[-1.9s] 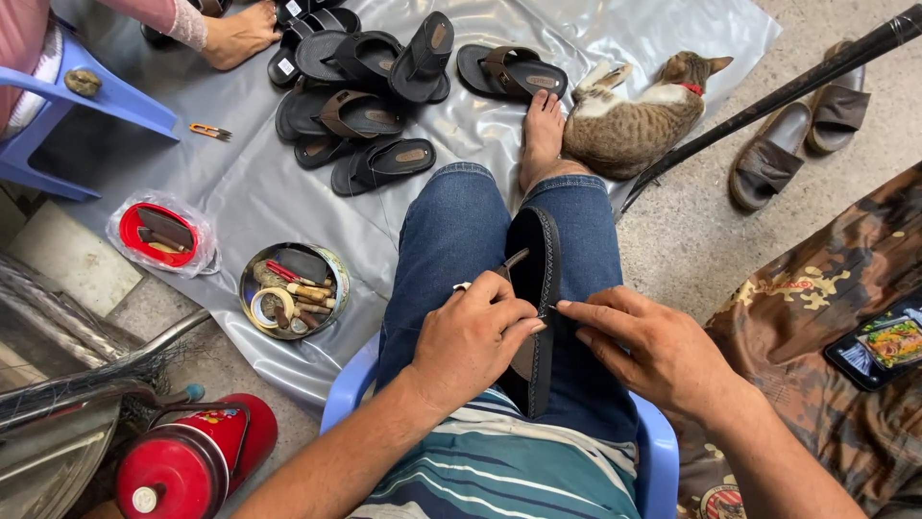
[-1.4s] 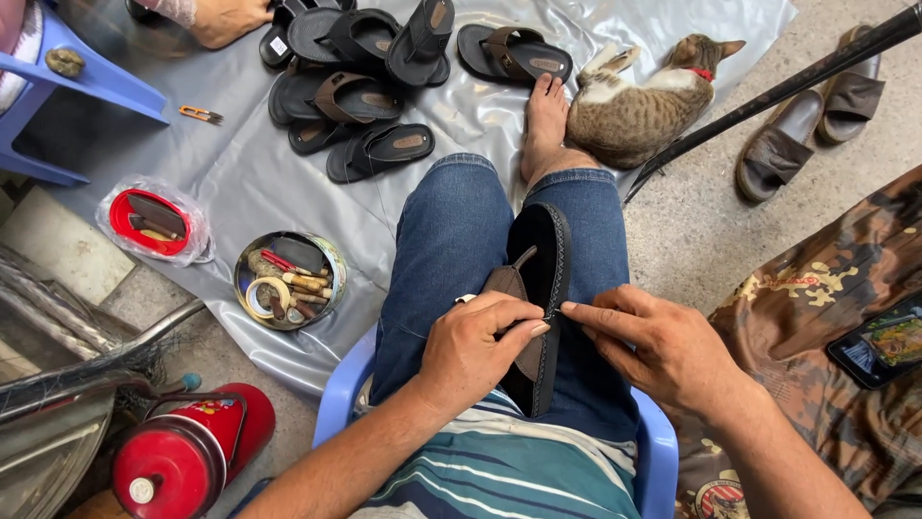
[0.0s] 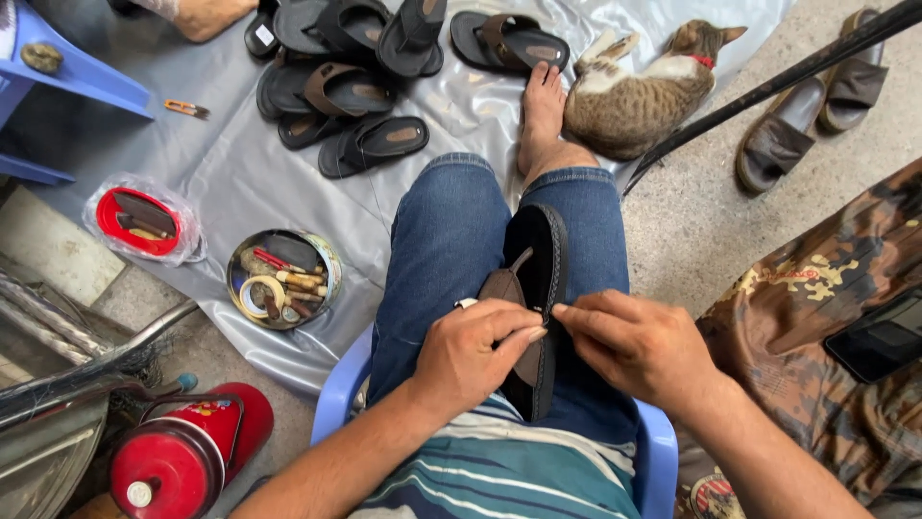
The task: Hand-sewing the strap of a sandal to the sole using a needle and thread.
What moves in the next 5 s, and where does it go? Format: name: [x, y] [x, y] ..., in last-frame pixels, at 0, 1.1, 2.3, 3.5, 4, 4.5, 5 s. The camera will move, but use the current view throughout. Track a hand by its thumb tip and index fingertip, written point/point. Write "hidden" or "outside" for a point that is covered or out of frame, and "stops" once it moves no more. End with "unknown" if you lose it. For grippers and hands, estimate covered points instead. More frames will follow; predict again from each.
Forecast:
sewing awl with wooden handle: [571, 319] [573, 322] [594, 339] hidden [608, 312] [613, 320] [614, 319]
left hand: [536, 327]/[544, 320] [532, 329]/[549, 301] [491, 342]/[481, 301] [454, 326]/[469, 315] [497, 383]/[518, 396] [540, 339]/[527, 296] [524, 303]/[537, 291]
right hand: [573, 330]/[558, 317] [578, 339]/[558, 315] [558, 338]/[553, 342] unknown

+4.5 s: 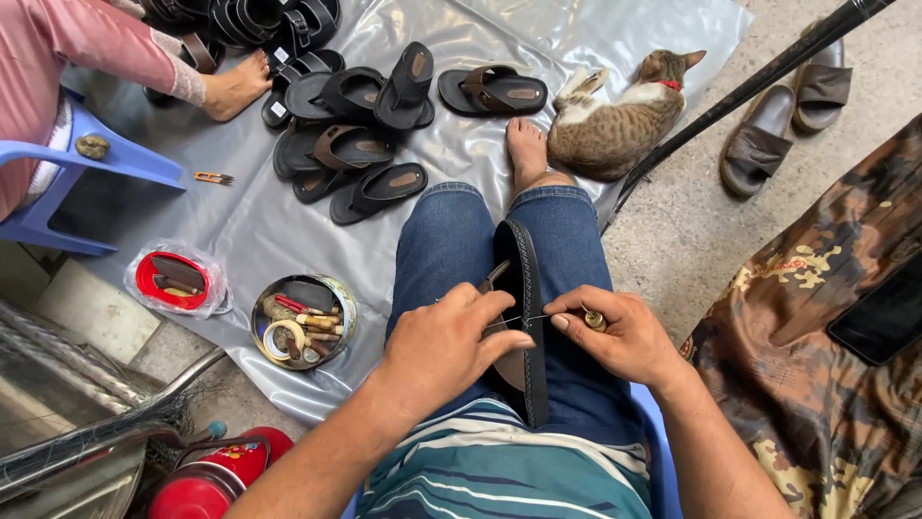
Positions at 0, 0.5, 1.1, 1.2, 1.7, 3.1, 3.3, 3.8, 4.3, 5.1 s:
sewing awl with wooden handle: [592, 317] [594, 317] [628, 262] [583, 292] [559, 316] [569, 313] [567, 313] [560, 314] stops
thin white thread: [524, 317] [533, 315] [471, 306] [474, 308] [527, 324] hidden hidden [534, 313] stops
left hand: [523, 339]/[509, 301] [510, 310]/[523, 299] [135, 294]/[122, 288] [203, 315]/[175, 305] [526, 328]/[521, 321] [538, 324]/[543, 317] [538, 324]/[543, 318] [517, 329]/[514, 335] [544, 334]/[550, 323] [518, 319]/[527, 292]
right hand: [555, 320]/[548, 313] [555, 315]/[550, 311] [639, 283]/[608, 249] [602, 317]/[568, 281] [578, 329]/[545, 311] [576, 319]/[558, 310] [572, 319]/[556, 311] [567, 323]/[552, 311] [566, 330]/[547, 313] [559, 328]/[549, 313]

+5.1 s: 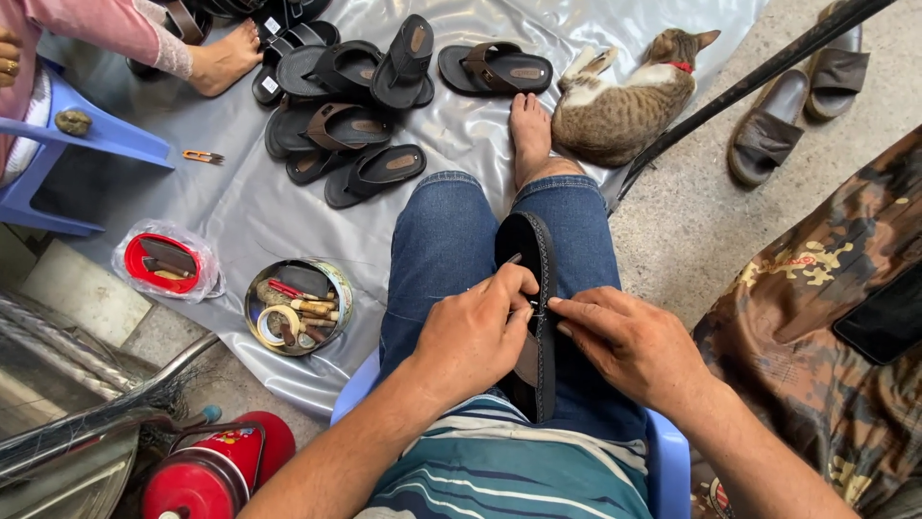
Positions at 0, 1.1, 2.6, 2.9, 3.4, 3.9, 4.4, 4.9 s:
sewing awl with wooden handle: [562, 313] [612, 311] hidden [596, 302] [606, 312] [610, 312] [626, 278] [572, 309]
thin white thread: [534, 307] [550, 314] [550, 312] [527, 306] [532, 310] [550, 312] [478, 296] [530, 312]
left hand: [521, 316]/[530, 288] [523, 308]/[538, 286] [483, 322]/[484, 314] [479, 344]/[482, 351] [539, 345]/[523, 284] [524, 314]/[533, 290] [225, 230]/[210, 220] [542, 321]/[536, 299]
right hand: [563, 326]/[552, 309] [572, 321]/[574, 322] outside/[917, 160] [568, 308]/[568, 294] [568, 311]/[562, 304] [572, 316]/[573, 313] [630, 304]/[599, 267] [590, 325]/[555, 303]

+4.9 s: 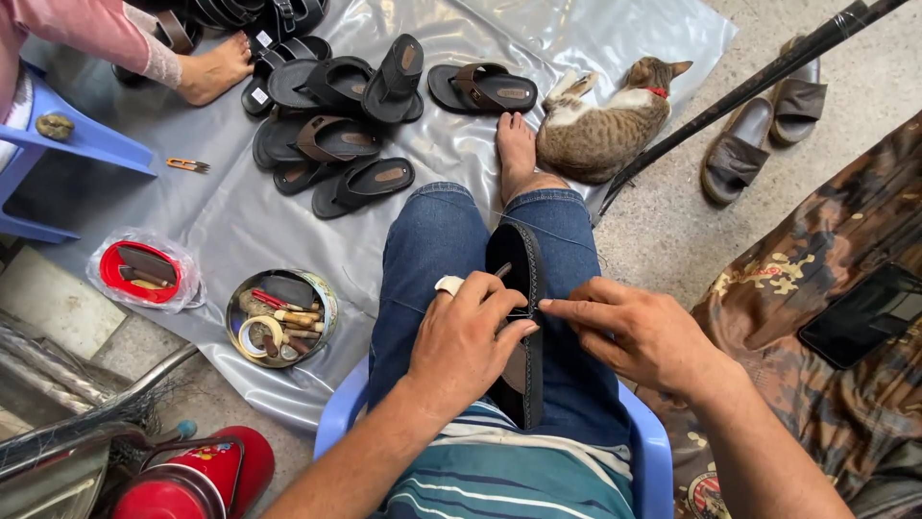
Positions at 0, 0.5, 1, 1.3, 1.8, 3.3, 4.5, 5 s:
black sandal with brown strap: [516, 324] [518, 324] [518, 323] [517, 319] [521, 325] [539, 332] [531, 327] [531, 327]
sewing awl with wooden handle: [559, 313] [561, 316] [556, 315] [555, 309] [553, 318] [613, 341] hidden [603, 321]
thin white thread: [519, 316] hidden hidden hidden [521, 319] [559, 331] [555, 313] [535, 315]
left hand: [530, 324]/[524, 303] [535, 319]/[533, 316] [530, 319]/[532, 315] [529, 319]/[531, 314] [502, 343]/[504, 338] [537, 325]/[574, 280] [407, 277]/[414, 249] [477, 351]/[469, 343]
right hand: [576, 328]/[543, 307] [578, 332]/[547, 309] [567, 321]/[545, 306] [556, 321]/[543, 308] [561, 334]/[544, 316] [572, 343]/[572, 327] [832, 252]/[836, 211] [572, 320]/[576, 317]

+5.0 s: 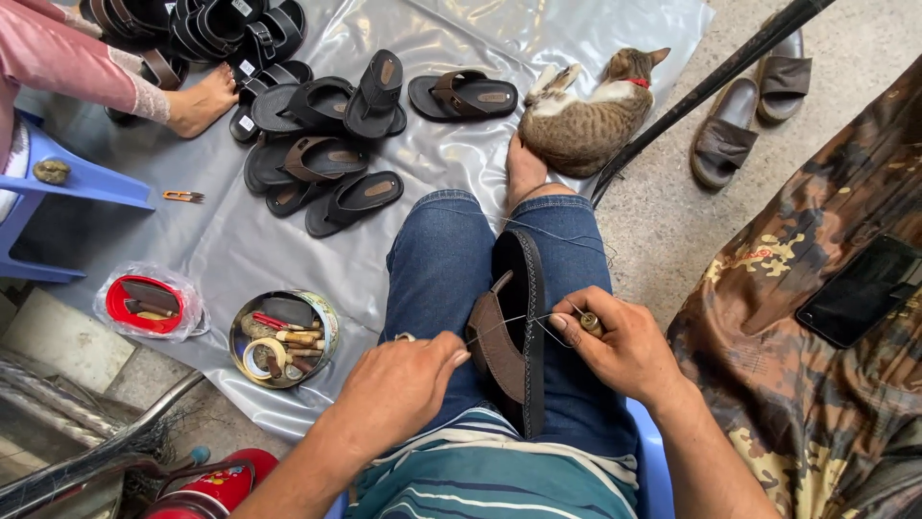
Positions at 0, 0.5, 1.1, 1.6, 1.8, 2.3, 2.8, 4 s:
sewing awl with wooden handle: [588, 320] [588, 318] [593, 326] [665, 270] [565, 318] stops
thin white thread: [519, 319] [534, 315] [537, 320] [475, 307] [496, 313] [520, 323] hidden hidden
left hand: [463, 359]/[455, 351] [509, 317]/[511, 300] [513, 317]/[515, 286] [175, 273]/[156, 259] [434, 309]/[431, 288] [524, 324]/[523, 315] [529, 320]/[532, 312] [527, 321]/[540, 312]
right hand: [556, 321]/[561, 318] [554, 318]/[551, 317] [553, 332]/[553, 329] [661, 302]/[637, 252] [581, 341]/[551, 304] [574, 327]/[546, 308] [576, 330]/[549, 310] [559, 327]/[545, 308]

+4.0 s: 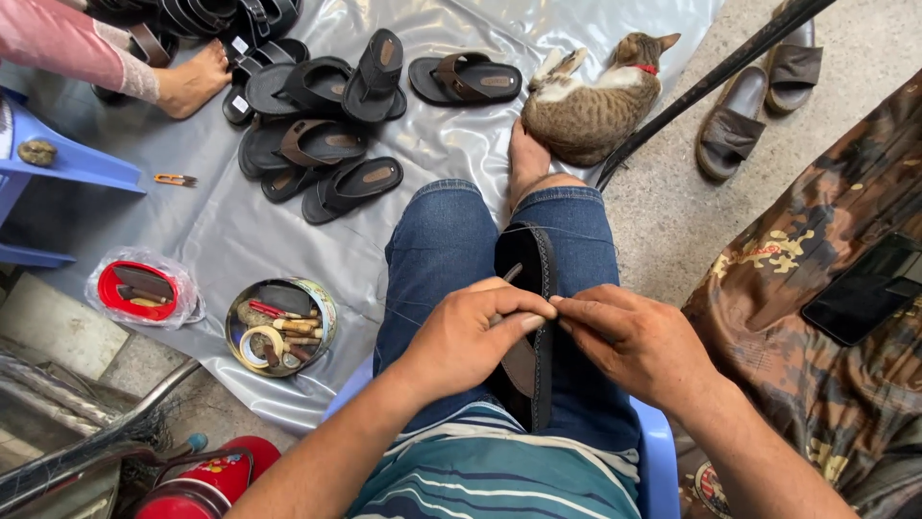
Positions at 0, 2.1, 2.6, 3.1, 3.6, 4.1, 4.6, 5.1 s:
sewing awl with wooden handle: [566, 311] hidden [598, 310] [604, 321] [613, 325] [622, 301] [571, 308] [572, 307]
thin white thread: hidden [562, 303] [521, 310] [524, 311] [553, 315] [480, 290] [531, 307] [534, 308]
left hand: [533, 320]/[546, 310] [493, 299]/[492, 299] [478, 330]/[474, 336] [539, 345]/[528, 275] [527, 307]/[535, 286] [271, 214]/[255, 204] [539, 315]/[528, 303] [546, 313]/[545, 310]

